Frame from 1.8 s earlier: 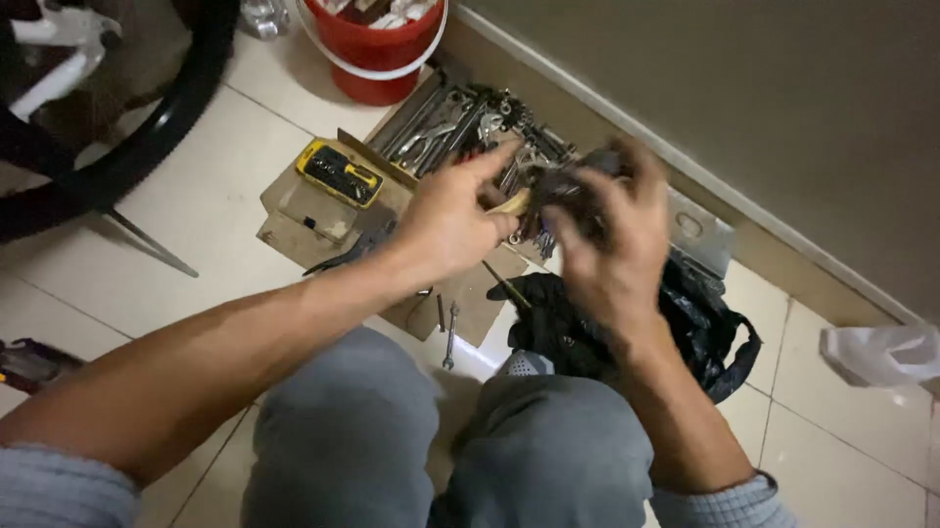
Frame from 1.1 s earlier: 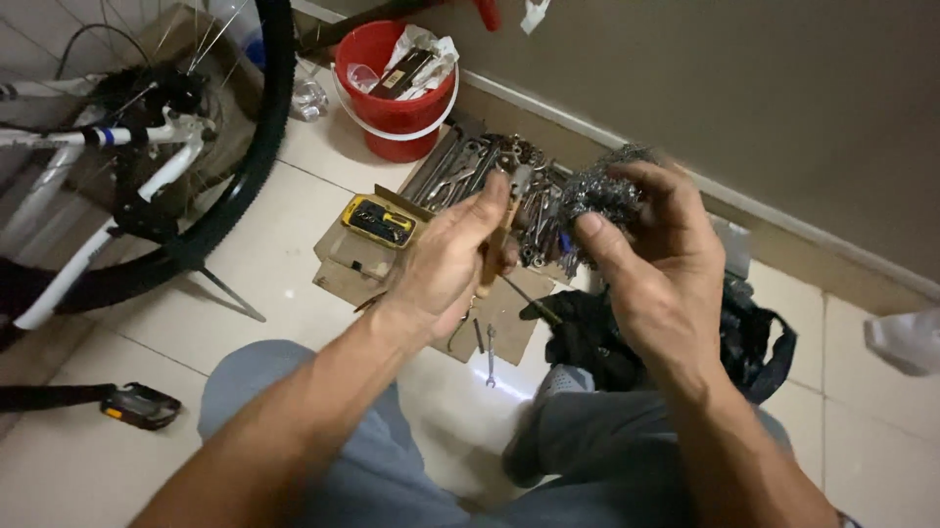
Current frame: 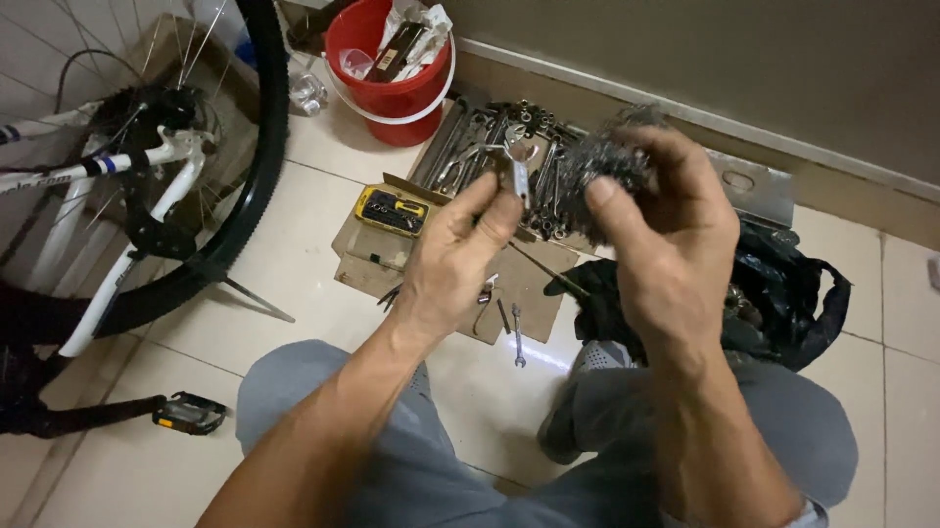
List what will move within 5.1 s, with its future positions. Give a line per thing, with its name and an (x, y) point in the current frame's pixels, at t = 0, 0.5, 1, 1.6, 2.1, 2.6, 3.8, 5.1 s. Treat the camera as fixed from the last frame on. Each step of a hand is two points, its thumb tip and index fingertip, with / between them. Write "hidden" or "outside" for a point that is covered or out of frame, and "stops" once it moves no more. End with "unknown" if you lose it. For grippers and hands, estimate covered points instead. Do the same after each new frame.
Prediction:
steel wool scourer: (609, 169) (595, 189) (575, 158) (567, 160) (581, 161) (604, 149) (548, 196) (594, 182)
tan-handled tool with metal bracket at its tip: (508, 194) (521, 207) (502, 228) (511, 225) (515, 229) (504, 219) (506, 234) (537, 224)
left hand: (512, 197)/(537, 170) (544, 229)/(550, 195) (508, 194)/(538, 216) (477, 181)/(519, 212) (483, 185)/(536, 184) (477, 177)/(521, 195) (523, 246)/(519, 178) (539, 243)/(528, 186)
right hand: (597, 189)/(623, 140) (583, 212)/(590, 165) (559, 185)/(578, 141) (548, 191)/(567, 151) (568, 190)/(584, 158) (583, 190)/(613, 149) (520, 210)/(556, 157) (570, 164)/(608, 155)

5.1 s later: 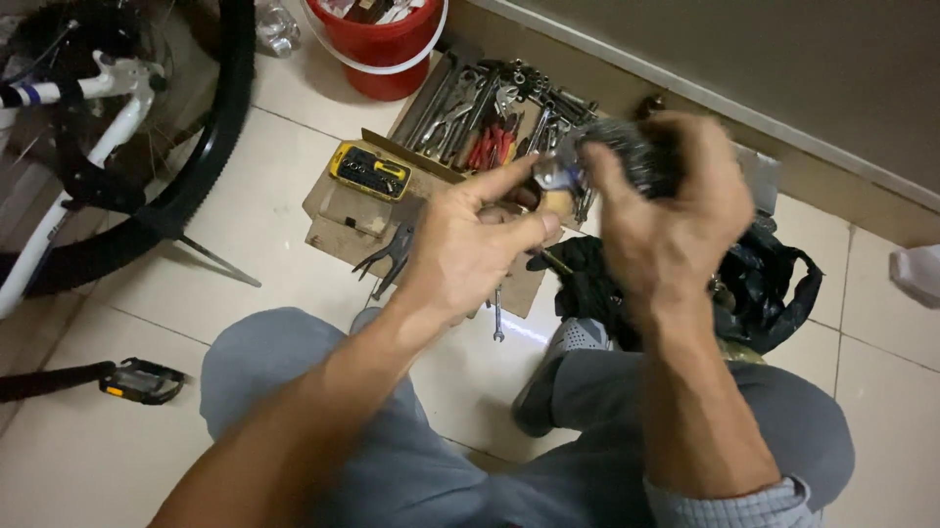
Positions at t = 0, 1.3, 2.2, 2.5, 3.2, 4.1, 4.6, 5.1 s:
steel wool scourer: (624, 158) (623, 183) (623, 180) (657, 168) (665, 173) (697, 184) (886, 302) outside
tan-handled tool with metal bracket at its tip: (552, 202) (542, 216) (543, 209) (566, 196) (585, 208) (603, 201) (732, 274) (897, 343)
left hand: (556, 224)/(543, 157) (557, 236)/(550, 167) (520, 215)/(541, 157) (530, 218)/(556, 168) (552, 228)/(574, 179) (577, 222)/(600, 168) (738, 297)/(767, 275) (893, 365)/(932, 337)
right hand: (599, 136)/(645, 128) (602, 184)/(644, 155) (603, 186)/(646, 142) (635, 159)/(669, 130) (641, 162)/(674, 141) (665, 180)/(702, 141) (859, 312)/(873, 271) outside

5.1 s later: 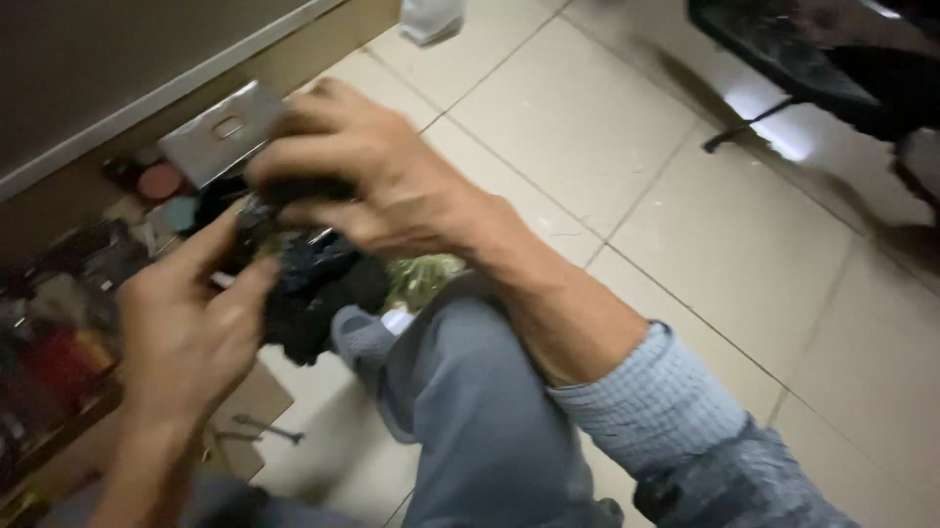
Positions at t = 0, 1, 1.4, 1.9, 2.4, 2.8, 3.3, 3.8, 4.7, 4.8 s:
steel wool scourer: (294, 191) (352, 188) (350, 197) (359, 189) (364, 197) (363, 205) (351, 195) (360, 220) (412, 179) (413, 191)
tan-handled tool with metal bracket at its tip: (253, 242) (321, 227) (316, 239) (326, 240) (328, 243) (329, 249) (316, 243) (334, 251) (379, 218) (373, 223)
left hand: (271, 258)/(270, 201) (331, 240)/(321, 184) (319, 255)/(326, 202) (327, 257)/(330, 205) (331, 258)/(333, 205) (332, 258)/(342, 206) (319, 261)/(308, 199) (342, 263)/(337, 218) (380, 237)/(375, 197) (379, 237)/(380, 195)
right hand: (273, 216)/(255, 182) (349, 185)/(324, 184) (352, 192)/(329, 197) (356, 200)/(340, 184) (352, 212)/(336, 190) (347, 235)/(337, 210) (318, 218)/(324, 184) (346, 248)/(336, 208) (392, 189)/(392, 173) (380, 209)/(389, 197)

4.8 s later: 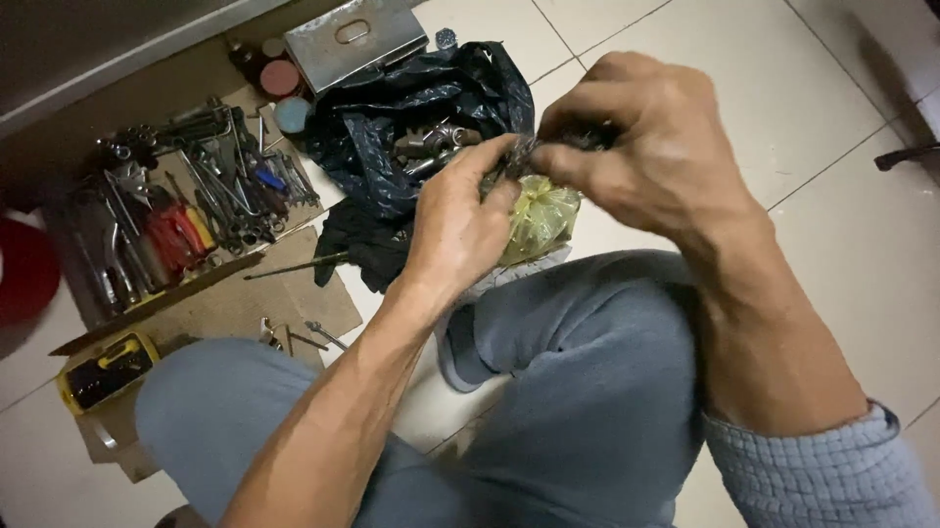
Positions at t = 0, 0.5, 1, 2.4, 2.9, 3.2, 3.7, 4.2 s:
steel wool scourer: (576, 141) (574, 138) (601, 102) (578, 132) (573, 146) (572, 151) (581, 140) (568, 155)
tan-handled tool with metal bracket at its tip: (504, 169) (514, 173) (527, 172) (526, 171) (519, 173) (519, 176) (524, 169) (515, 175)
left hand: (507, 186)/(520, 137) (513, 190)/(524, 132) (522, 192)/(519, 122) (522, 196)/(529, 134) (522, 199)/(528, 138) (520, 197)/(528, 152) (527, 190)/(533, 147) (517, 192)/(528, 156)
right hand: (530, 154)/(544, 143) (544, 161)/(545, 139) (563, 128)/(578, 99) (549, 153)/(561, 128) (545, 172)/(552, 138) (550, 176)/(550, 141) (553, 155)/(558, 127) (539, 182)/(546, 160)

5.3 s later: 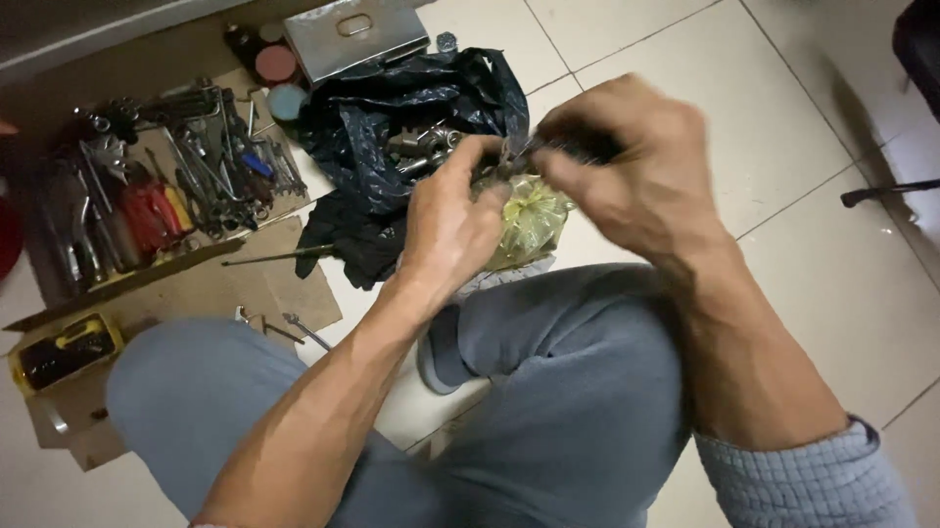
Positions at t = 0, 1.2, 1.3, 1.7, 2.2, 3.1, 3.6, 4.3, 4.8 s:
steel wool scourer: (570, 145) (563, 135) (547, 163) (552, 133) (498, 179) (450, 207) (417, 217) (327, 225) (171, 268)
tan-handled tool with metal bracket at its tip: (498, 169) (486, 177) (483, 181) (476, 176) (445, 199) (418, 217) (389, 232) (273, 250) (184, 291)
left hand: (497, 191)/(509, 155) (477, 196)/(487, 150) (477, 196)/(489, 153) (461, 197)/(476, 146) (456, 222)/(450, 177) (430, 244)/(411, 194) (402, 255)/(373, 199) (285, 269)/(248, 210) (199, 308)/(170, 247)
right hand: (544, 154)/(543, 136) (534, 145)/(538, 118) (521, 180)/(521, 156) (522, 136)/(530, 112) (480, 201)/(469, 153) (428, 214)/(413, 198) (395, 232)/(386, 213) (305, 252)/(289, 216) (164, 296)/(119, 266)

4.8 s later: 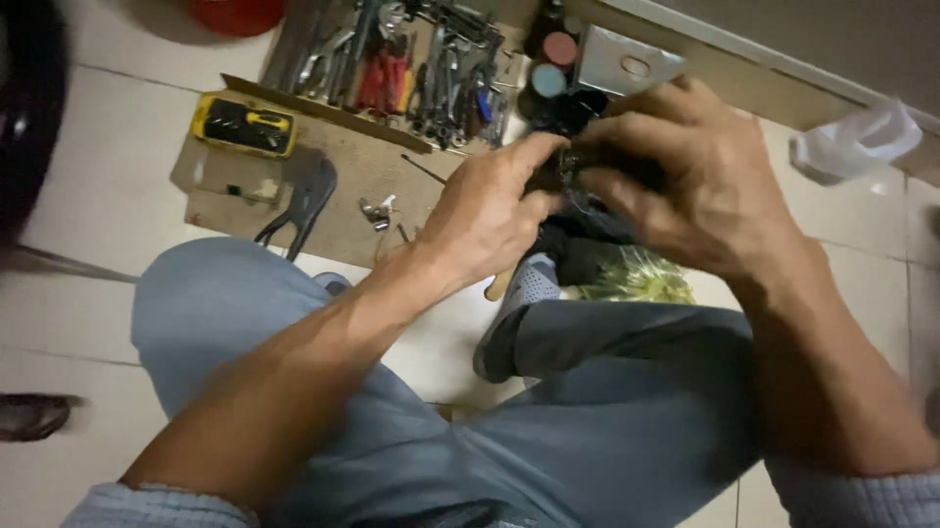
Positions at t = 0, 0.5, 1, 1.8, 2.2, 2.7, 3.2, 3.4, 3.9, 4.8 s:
steel wool scourer: (617, 167) (564, 153) (558, 163) (566, 170) (578, 163) (622, 129) (573, 178) (592, 148) (577, 156) (600, 157)
tan-handled tool with metal bracket at its tip: (549, 179) (508, 168) (514, 176) (507, 186) (530, 183) (525, 163) (515, 179) (529, 174) (523, 174) (535, 192)
left hand: (552, 198)/(570, 145) (508, 181)/(522, 135) (495, 194)/(517, 151) (503, 196)/(534, 149) (520, 203)/(536, 155) (526, 183)/(528, 142) (501, 192)/(522, 164) (532, 195)/(530, 164) (531, 198)/(539, 180) (539, 224)/(567, 192)
right hand: (584, 179)/(582, 139) (542, 169)/(544, 126) (524, 180)/(525, 150) (551, 190)/(549, 172) (539, 175)/(548, 158) (590, 142)/(591, 112) (526, 166)/(529, 161) (567, 146)/(567, 125) (550, 148)/(548, 131) (558, 180)/(556, 162)

